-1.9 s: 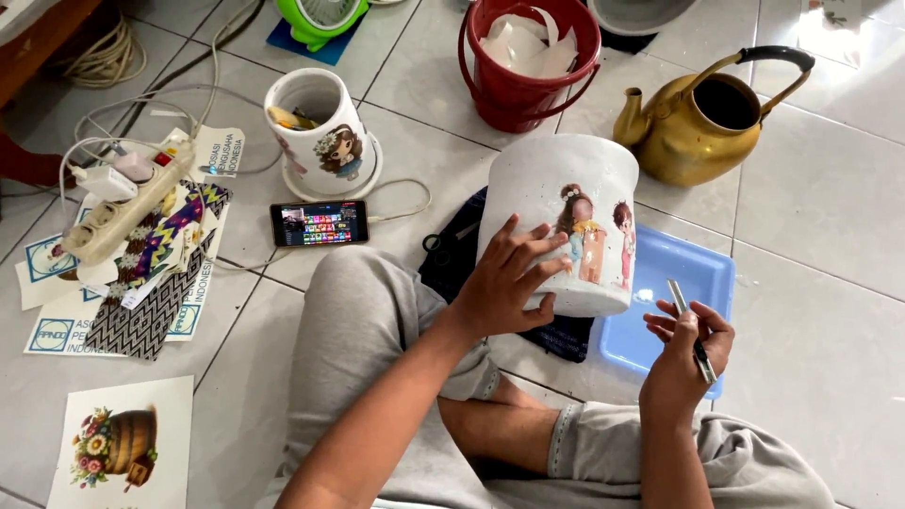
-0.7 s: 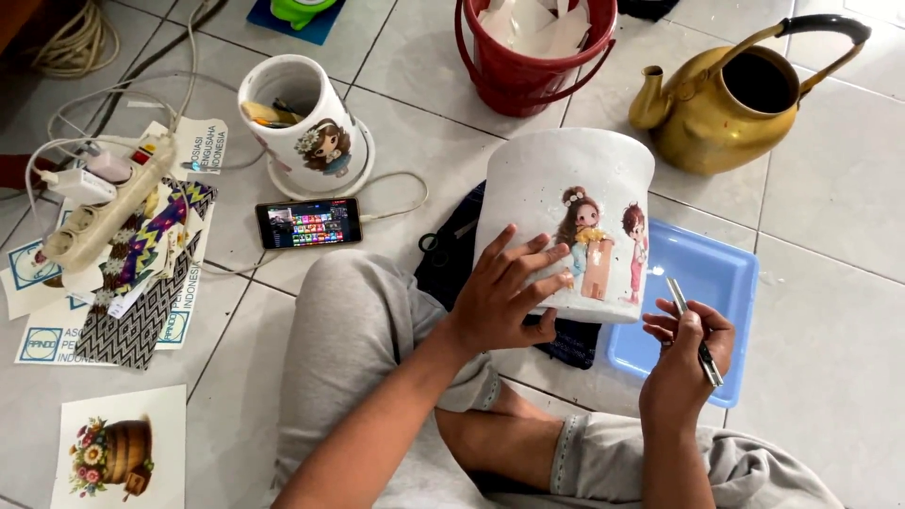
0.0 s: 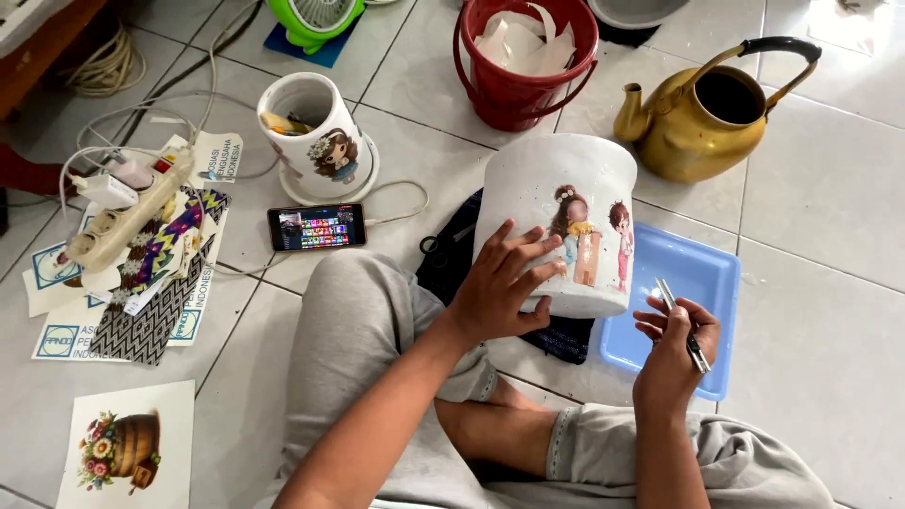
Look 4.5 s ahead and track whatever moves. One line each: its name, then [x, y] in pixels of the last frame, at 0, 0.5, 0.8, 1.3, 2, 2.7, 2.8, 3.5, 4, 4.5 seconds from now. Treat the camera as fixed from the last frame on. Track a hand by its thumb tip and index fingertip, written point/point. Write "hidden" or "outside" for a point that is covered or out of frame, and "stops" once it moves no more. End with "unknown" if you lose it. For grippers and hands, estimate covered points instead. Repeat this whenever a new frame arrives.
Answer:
large white pot with girl and boy decals: [557, 223] [560, 232] [560, 230] [542, 216] [545, 204] [547, 202] [545, 201] [562, 202] [567, 204] [559, 202]
slim silver and black craft knife: [683, 325] [679, 318] [681, 309] [682, 303] [644, 276] [639, 276] [639, 276] [642, 321] [645, 308] [659, 252]
left hand: [548, 293]/[561, 266] [540, 307]/[571, 270] [542, 306]/[572, 267] [533, 287]/[553, 263] [529, 281]/[550, 259] [536, 283]/[556, 254] [535, 283]/[556, 253] [557, 281]/[584, 241] [558, 288]/[583, 244] [549, 287]/[576, 244]
right hand: [681, 314]/[681, 304] [674, 302]/[678, 294] [658, 293]/[660, 280] [659, 289]/[661, 278] [612, 265]/[619, 273] [604, 261]/[613, 275] [606, 261]/[614, 274] [629, 302]/[636, 297] [624, 292]/[632, 280] [619, 251]/[628, 257]

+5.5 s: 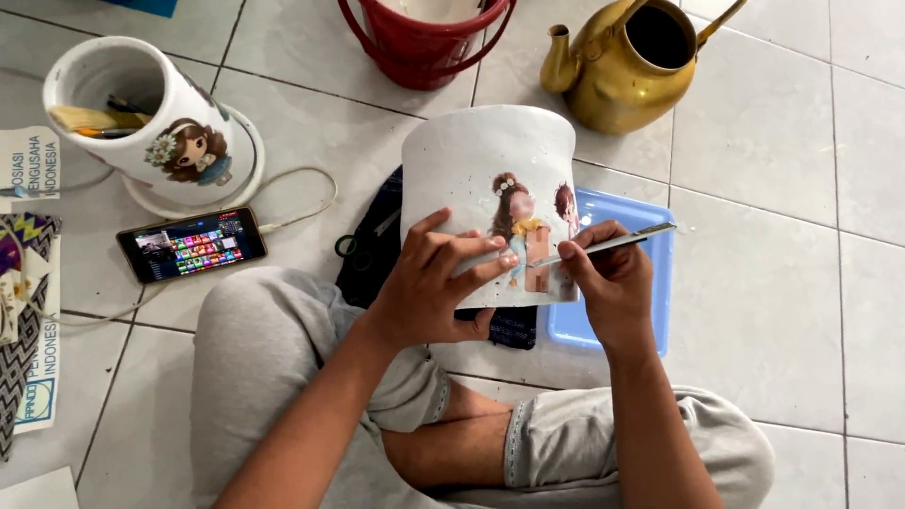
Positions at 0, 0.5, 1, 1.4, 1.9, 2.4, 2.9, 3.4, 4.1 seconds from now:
slim silver and black craft knife: [605, 245] [609, 326] [594, 338] [587, 339] [589, 340] [593, 335] [580, 341] stops
left hand: [491, 306]/[517, 260] [499, 306]/[527, 257] [513, 309]/[544, 259] [511, 308]/[543, 258] [511, 308]/[542, 257] [499, 306]/[540, 262] [515, 318]/[529, 275] [507, 320]/[526, 287] [492, 314]/[531, 281]
right hand: [564, 245]/[575, 252] [570, 298]/[575, 295] [571, 294]/[580, 300] [569, 294]/[575, 302] [573, 298]/[579, 306] [568, 297]/[574, 301] [557, 301]/[564, 302] stops

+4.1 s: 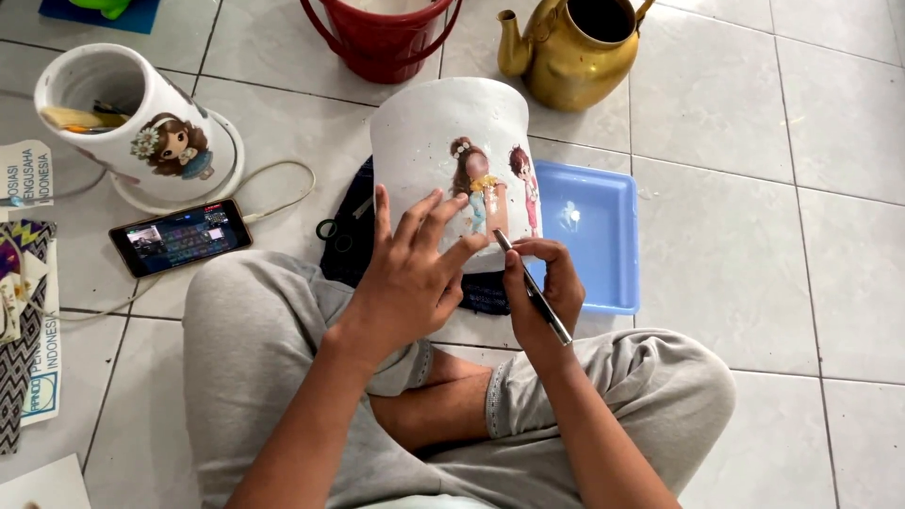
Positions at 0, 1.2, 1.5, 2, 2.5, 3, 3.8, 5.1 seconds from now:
slim silver and black craft knife: [533, 288] [528, 284] [525, 287] [512, 297] [513, 306] [525, 301] [542, 265] [533, 277]
left hand: [457, 273]/[487, 236] [452, 265]/[480, 224] [456, 265]/[481, 224] [463, 264]/[488, 223] [458, 263]/[486, 222] [457, 263]/[483, 222] [459, 255]/[476, 221] [458, 256]/[473, 221]
right hand: [514, 252]/[519, 253] [504, 250]/[511, 251] [502, 253]/[512, 254] [497, 261]/[505, 267] [496, 271]/[504, 275] [500, 270]/[509, 272] [508, 252]/[515, 241] [502, 253]/[508, 250]

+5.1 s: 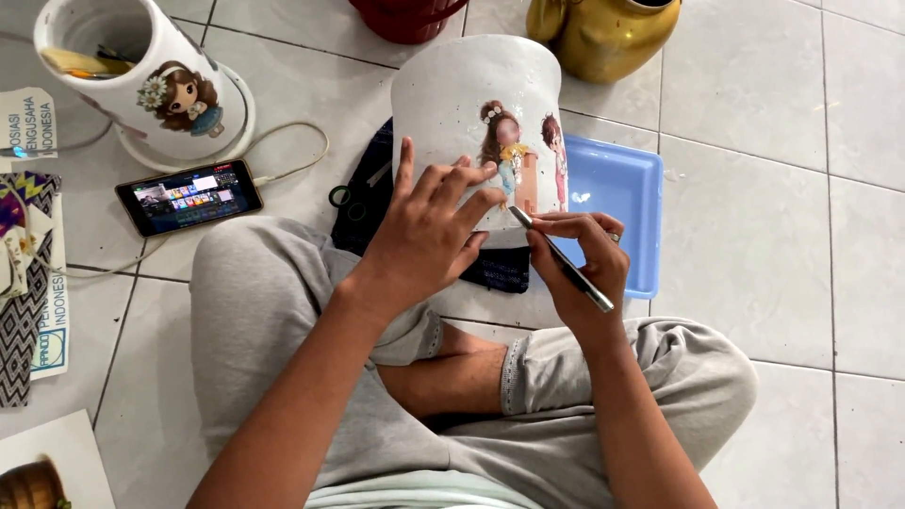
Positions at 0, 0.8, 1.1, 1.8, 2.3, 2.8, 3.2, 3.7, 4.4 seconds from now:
slim silver and black craft knife: [561, 259] [561, 260] [541, 276] [552, 264] [552, 282] [589, 260] [592, 242] [588, 239] [635, 239]
left hand: [480, 233]/[500, 196] [481, 229]/[501, 197] [478, 231]/[501, 196] [479, 231]/[501, 188] [480, 232]/[502, 194] [500, 233]/[511, 216] [506, 222]/[504, 217] [504, 230]/[502, 231] [484, 172]/[478, 168]
right hand: [529, 232]/[536, 229] [525, 235]/[539, 233] [516, 240]/[529, 246] [522, 230]/[531, 231] [523, 246]/[530, 251] [563, 237]/[572, 227] [562, 222]/[558, 217] [578, 218]/[561, 210] [630, 225]/[618, 208]

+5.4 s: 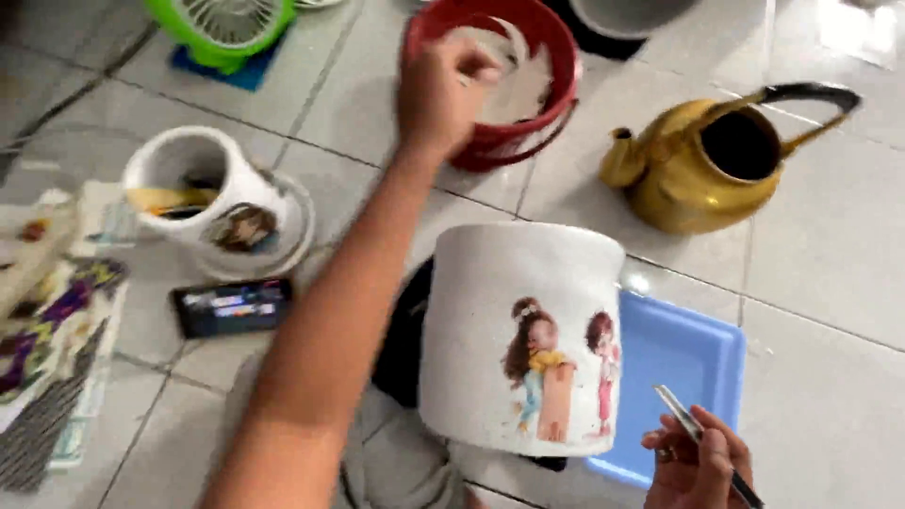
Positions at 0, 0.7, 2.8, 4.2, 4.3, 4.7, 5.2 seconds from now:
slim silver and black craft knife: [708, 445] outside hidden [641, 489] [640, 488] [645, 474] [637, 478]
left hand: [490, 73]/[497, 69] outside [468, 456]/[436, 464] [520, 486]/[531, 484] [513, 479]/[528, 487] [530, 489]/[529, 486] [542, 500]/[542, 504]
right hand: [710, 435]/[694, 414] outside unknown

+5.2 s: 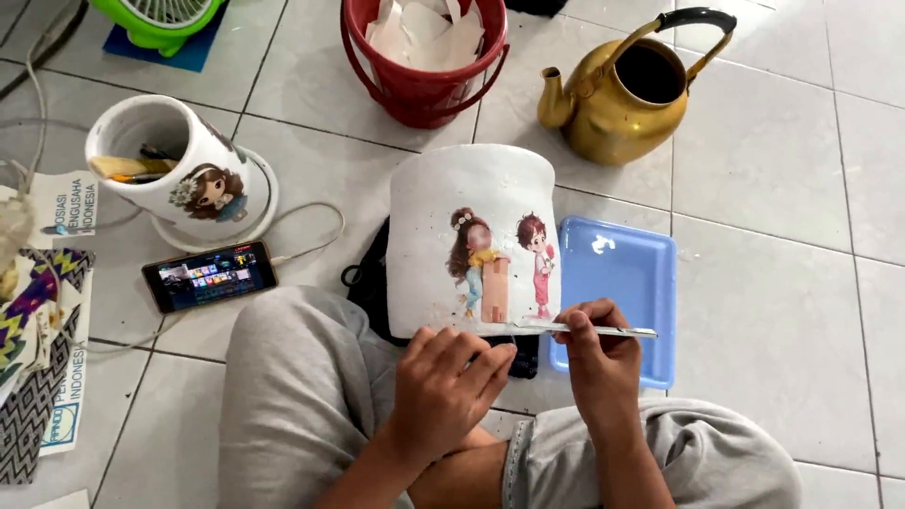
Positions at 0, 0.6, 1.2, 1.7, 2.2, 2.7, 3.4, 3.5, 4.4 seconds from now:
large white pot with girl and boy decals: [474, 240] [476, 245] [476, 245] [476, 245] [476, 245] [478, 248] [511, 254] [512, 254] [472, 246]
slim silver and black craft knife: [585, 329] [612, 326] [628, 314] [627, 327] [644, 321] [648, 315] [689, 344] [682, 344] [625, 335]
left hand: [509, 351]/[509, 351] [528, 422]/[527, 423] [460, 53]/[466, 37] [421, 29]/[438, 26] [418, 22]/[440, 13] [455, 374]/[469, 333] [518, 378]/[559, 350] [523, 381]/[561, 349] [474, 351]/[454, 337]
right hand: [574, 313]/[573, 327] [605, 310]/[601, 327] [639, 305]/[630, 319] [641, 315]/[635, 330] [653, 311]/[639, 315] [639, 301]/[632, 304] [684, 330]/[676, 332] [680, 328]/[673, 331] [624, 326]/[612, 317]

